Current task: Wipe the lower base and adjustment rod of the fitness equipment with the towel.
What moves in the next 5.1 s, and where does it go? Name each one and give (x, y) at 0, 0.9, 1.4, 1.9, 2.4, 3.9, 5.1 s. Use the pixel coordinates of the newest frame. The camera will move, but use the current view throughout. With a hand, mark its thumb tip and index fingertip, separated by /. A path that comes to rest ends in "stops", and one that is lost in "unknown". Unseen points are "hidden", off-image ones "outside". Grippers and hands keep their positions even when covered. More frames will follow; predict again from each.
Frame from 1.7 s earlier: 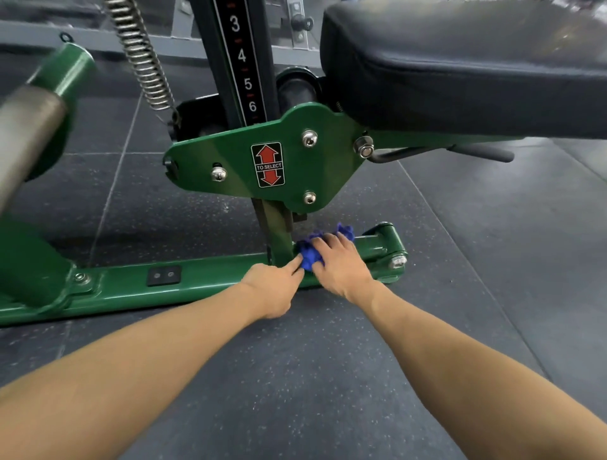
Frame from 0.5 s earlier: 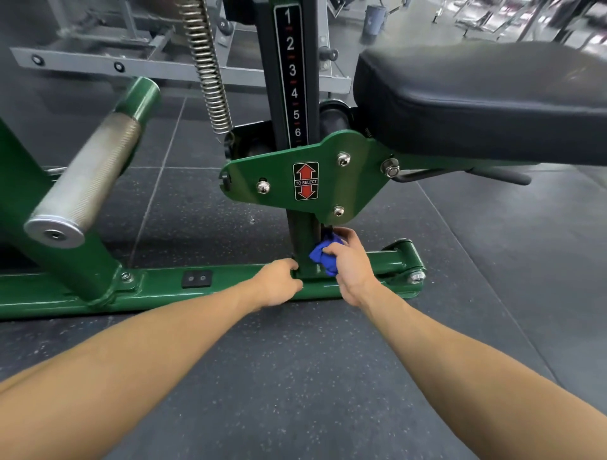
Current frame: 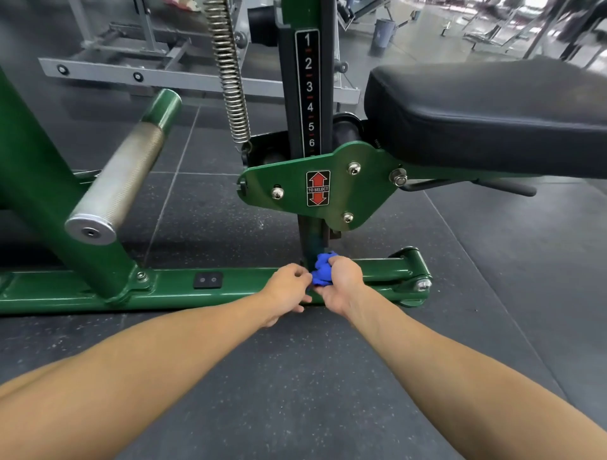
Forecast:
blue towel: (323, 268) (317, 242) (371, 217) (381, 177) (348, 179) (272, 192) (439, 195)
left hand: (307, 275)/(311, 276) (298, 219)/(299, 227) (347, 207)/(361, 196) (364, 157)/(380, 157) (328, 156)/(341, 152) (248, 196)/(262, 184) (423, 232)/(445, 198)
right hand: (328, 268)/(322, 261) (357, 229)/(356, 220) (373, 211)/(359, 208) (385, 198)/(361, 195) (384, 201)/(359, 209) (384, 203)/(357, 210) (447, 195)/(472, 180)

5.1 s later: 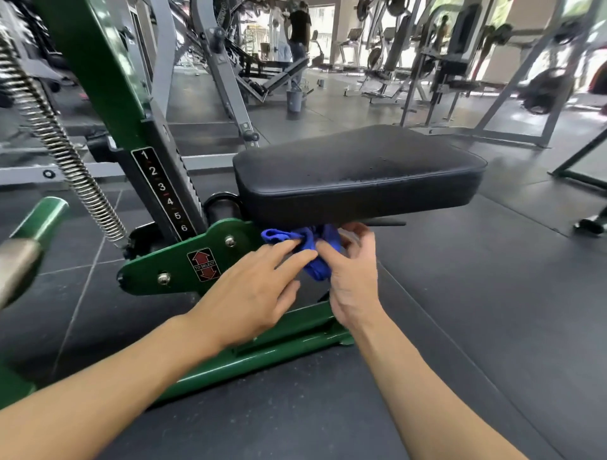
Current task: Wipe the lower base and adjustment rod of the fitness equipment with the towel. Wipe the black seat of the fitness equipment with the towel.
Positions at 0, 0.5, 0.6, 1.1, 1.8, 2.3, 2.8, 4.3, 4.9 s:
blue towel: (308, 248) (310, 251) (308, 248) (392, 227) (370, 161) (392, 164) (348, 176) (334, 164) (325, 181)
left hand: (298, 284)/(311, 251) (282, 239)/(281, 186) (282, 241)/(280, 181) (279, 244)/(281, 183) (273, 240)/(283, 183) (272, 221)/(286, 185) (282, 196)/(289, 187) (278, 156)/(280, 164) (265, 162)/(265, 165)
right hand: (316, 246)/(335, 229) (330, 226)/(349, 220) (320, 224)/(343, 216) (418, 207)/(426, 207) (376, 159)/(369, 149) (407, 154)/(404, 142) (366, 182)/(342, 161) (344, 152)/(327, 145) (337, 166)/(320, 159)

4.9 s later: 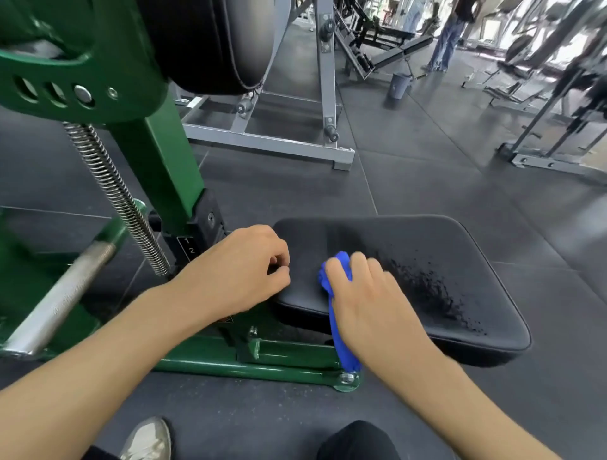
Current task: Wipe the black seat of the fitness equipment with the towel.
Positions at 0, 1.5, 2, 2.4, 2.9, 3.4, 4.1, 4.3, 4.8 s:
blue towel: (337, 304) (270, 259) (333, 247) (364, 299) (376, 288) (379, 247) (397, 243) (429, 309) (429, 244)
left hand: (286, 270)/(285, 272) (249, 259)/(255, 257) (285, 263)/(284, 246) (304, 270)/(304, 249) (326, 278)/(324, 255) (326, 282)/(315, 270) (327, 275)/(313, 267) (335, 273)/(334, 262) (370, 272)/(356, 263)
right hand: (353, 294)/(342, 277) (270, 209)/(276, 203) (359, 231)/(359, 224) (401, 311)/(396, 293) (399, 279)/(406, 274) (402, 238)/(406, 227) (424, 237)/(423, 226) (466, 305)/(468, 303) (457, 240)/(457, 230)

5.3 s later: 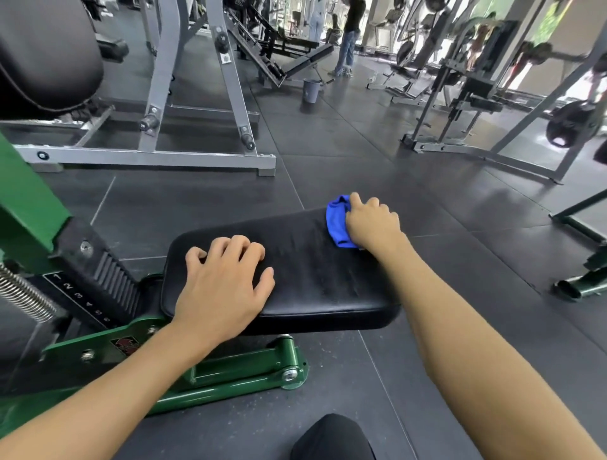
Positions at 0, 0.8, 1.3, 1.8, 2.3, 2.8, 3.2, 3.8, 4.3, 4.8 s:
blue towel: (339, 222) (344, 268) (345, 265) (318, 290) (306, 288) (308, 307) (332, 270) (280, 267) (249, 249) (246, 231)
left hand: (264, 271)/(253, 263) (266, 269)/(255, 262) (266, 269)/(255, 262) (265, 269)/(253, 262) (264, 269)/(253, 262) (265, 269)/(254, 262) (264, 268)/(254, 261) (262, 270)/(253, 263) (224, 260)/(217, 242) (199, 259)/(196, 240)
right hand: (358, 212)/(358, 204) (325, 278)/(328, 242) (340, 288)/(326, 265) (337, 322)/(301, 299) (320, 301)/(310, 292) (313, 308)/(308, 300) (332, 271)/(332, 266) (280, 268)/(280, 259) (254, 246)/(256, 237) (251, 226)/(253, 219)

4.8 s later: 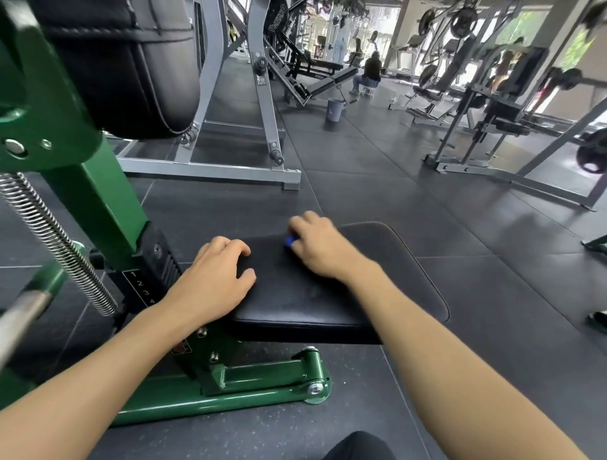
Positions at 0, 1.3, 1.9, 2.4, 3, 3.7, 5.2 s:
blue towel: (289, 242) (361, 277) (286, 314) (317, 301) (292, 288) (297, 272) (136, 232)
left hand: (249, 266)/(246, 249) (254, 275)/(254, 255) (259, 278)/(257, 266) (259, 278)/(256, 268) (260, 278)/(258, 268) (258, 274)/(260, 262) (133, 257)/(109, 273)
right hand: (295, 238)/(297, 231) (349, 257)/(346, 251) (292, 313)/(285, 311) (324, 304)/(321, 299) (298, 289)/(297, 284) (294, 267)/(294, 262) (137, 236)/(129, 217)

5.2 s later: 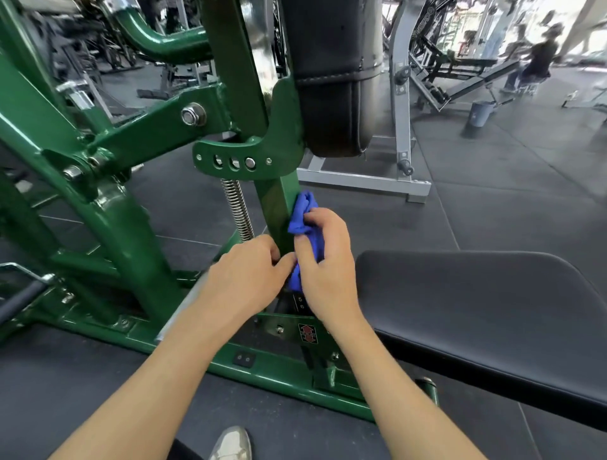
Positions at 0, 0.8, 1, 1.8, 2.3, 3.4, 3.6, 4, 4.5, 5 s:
blue towel: (303, 232) (315, 264) (317, 241) (317, 297) (333, 336) (324, 337) (289, 317) (307, 264) (299, 196) (280, 208)
left hand: (297, 252)/(279, 262) (288, 247)/(273, 258) (289, 246)/(273, 257) (292, 258)/(279, 262) (295, 263)/(280, 260) (287, 270)/(269, 286) (280, 271)/(267, 282) (280, 250)/(275, 249) (284, 243)/(270, 257) (288, 255)/(283, 256)
right hand: (304, 235)/(301, 219) (320, 262)/(311, 249) (325, 236)/(317, 223) (311, 326)/(312, 296) (341, 379)/(338, 343) (314, 357)/(316, 335) (286, 351)/(283, 324) (309, 276)/(324, 253) (294, 211)/(305, 169) (284, 200)/(284, 145)

